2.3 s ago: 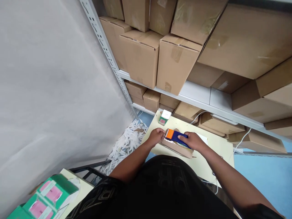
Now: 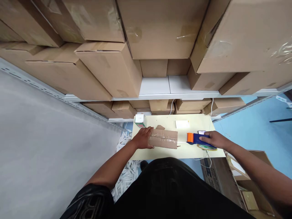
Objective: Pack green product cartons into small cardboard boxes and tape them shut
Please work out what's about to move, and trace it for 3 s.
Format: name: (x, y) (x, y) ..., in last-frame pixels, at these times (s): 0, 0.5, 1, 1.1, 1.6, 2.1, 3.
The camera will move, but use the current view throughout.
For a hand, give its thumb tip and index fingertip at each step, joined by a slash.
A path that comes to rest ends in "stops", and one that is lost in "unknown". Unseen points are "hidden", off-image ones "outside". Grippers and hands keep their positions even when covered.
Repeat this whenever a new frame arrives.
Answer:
blue and orange tape dispenser: (198, 140) (186, 143) (186, 138) stops
left hand: (153, 148)/(154, 128) (153, 148)/(154, 127) (151, 136)/(149, 130) (151, 139)/(151, 134) (152, 155)/(148, 139) (152, 137)/(154, 138) (149, 144)/(149, 142)
right hand: (198, 138)/(205, 142) (181, 138)/(187, 143) (185, 142)/(187, 143) (184, 142)/(186, 141) (180, 142)/(176, 142) (181, 135)/(177, 137) (177, 144)/(177, 145)

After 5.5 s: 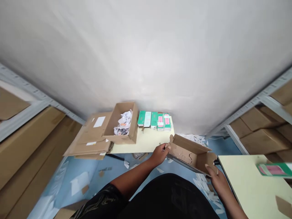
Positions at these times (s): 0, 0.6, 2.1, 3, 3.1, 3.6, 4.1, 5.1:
small cardboard box with white label: (191, 156) (160, 144) (146, 147) (239, 185) (246, 188) (274, 191) (274, 190) outside
green product carton: (275, 170) (275, 170) (275, 170) (275, 170) (275, 170) (275, 170) (275, 161) hidden
crumpled printed paper wad: hidden hidden (144, 144) (228, 180) (235, 182) (263, 186) stops
left hand: (170, 147)/(172, 148) (125, 136)/(127, 134) (132, 142)/(137, 138) (224, 165)/(223, 161) (231, 165)/(230, 162) (263, 164)/(263, 166) (286, 159)/(276, 157) unknown
right hand: (206, 165)/(205, 165) (171, 143)/(171, 144) (158, 148)/(159, 150) (265, 213)/(254, 206) (272, 217)/(261, 210) outside outside outside

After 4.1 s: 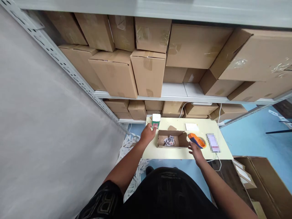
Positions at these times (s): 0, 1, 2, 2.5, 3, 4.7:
small cardboard box with white label: (172, 139) (174, 139) (172, 139) (172, 139) (175, 139) (161, 177)
green product carton: (156, 121) hidden (170, 142) (173, 142) (177, 143) (166, 191)
right hand: (190, 142)/(188, 143) (188, 136)/(185, 136) (188, 145)/(190, 145) (186, 141)/(185, 141) (189, 139)/(186, 137) (176, 169)/(172, 164)

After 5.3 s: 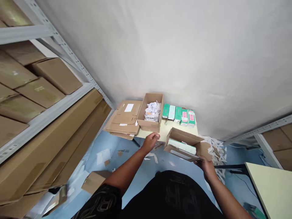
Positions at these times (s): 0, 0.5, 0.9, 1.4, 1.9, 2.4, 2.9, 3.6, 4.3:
small cardboard box with white label: (185, 146) (166, 138) (164, 133) (156, 133) (149, 131) (180, 141) (261, 189) outside outside
green product carton: (182, 147) (164, 140) (162, 136) (154, 135) (149, 133) (180, 145) (261, 197) outside hidden
crumpled white paper wad: hidden hidden hidden (150, 112) (139, 125) (173, 136) (254, 181) outside outside
left hand: (159, 135)/(160, 137) (151, 118)/(152, 117) (158, 119)/(160, 116) (151, 114)/(154, 111) (140, 128)/(146, 127) (166, 139)/(170, 127) (243, 179)/(244, 160) (291, 185)/outside outside
right hand: (198, 156)/(198, 154) (178, 142)/(178, 141) (175, 135)/(176, 135) (166, 138)/(168, 138) (160, 140)/(161, 139) (190, 157)/(190, 157) outside/(271, 218) outside outside

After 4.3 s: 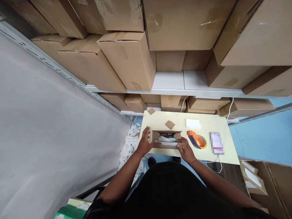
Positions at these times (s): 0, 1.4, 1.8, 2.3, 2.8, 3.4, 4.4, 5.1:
small cardboard box with white label: (167, 139) (160, 146) (158, 147) (162, 145) (165, 143) (169, 139) stops
blue and orange tape dispenser: (196, 140) (169, 142) (164, 141) (168, 141) (167, 139) (202, 140) (190, 137) (192, 137)
left hand: (156, 141)/(151, 128) (154, 134)/(159, 137) (152, 137)/(154, 142) (149, 138)/(151, 139) (160, 149)/(158, 134) (164, 148)/(159, 133) (162, 147)/(158, 131) (158, 147)/(151, 133)
right hand: (178, 145)/(178, 139) (170, 142)/(175, 145) (163, 141)/(168, 143) (167, 140)/(173, 142) (164, 138)/(170, 138) (199, 138)/(207, 142) (198, 141)/(198, 139) (188, 155)/(188, 143)

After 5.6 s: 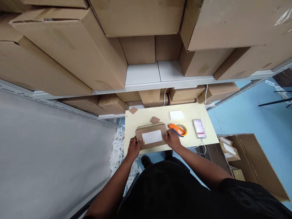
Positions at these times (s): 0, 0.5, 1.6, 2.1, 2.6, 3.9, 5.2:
small cardboard box with white label: (151, 136) (152, 131) (152, 131) (149, 128) (150, 131) (154, 132) (151, 129)
blue and orange tape dispenser: (177, 130) (177, 130) (177, 160) (170, 154) hidden (169, 145) (172, 139)
left hand: (140, 138)/(140, 137) (140, 142)/(138, 138) (173, 137)/(171, 138) (164, 132)/(165, 129) (154, 125)/(151, 120) (159, 150)/(157, 135) (156, 144)/(154, 129)
right hand: (164, 134)/(166, 136) (176, 134)/(177, 132) (182, 155)/(180, 163) (174, 147)/(169, 151) unknown

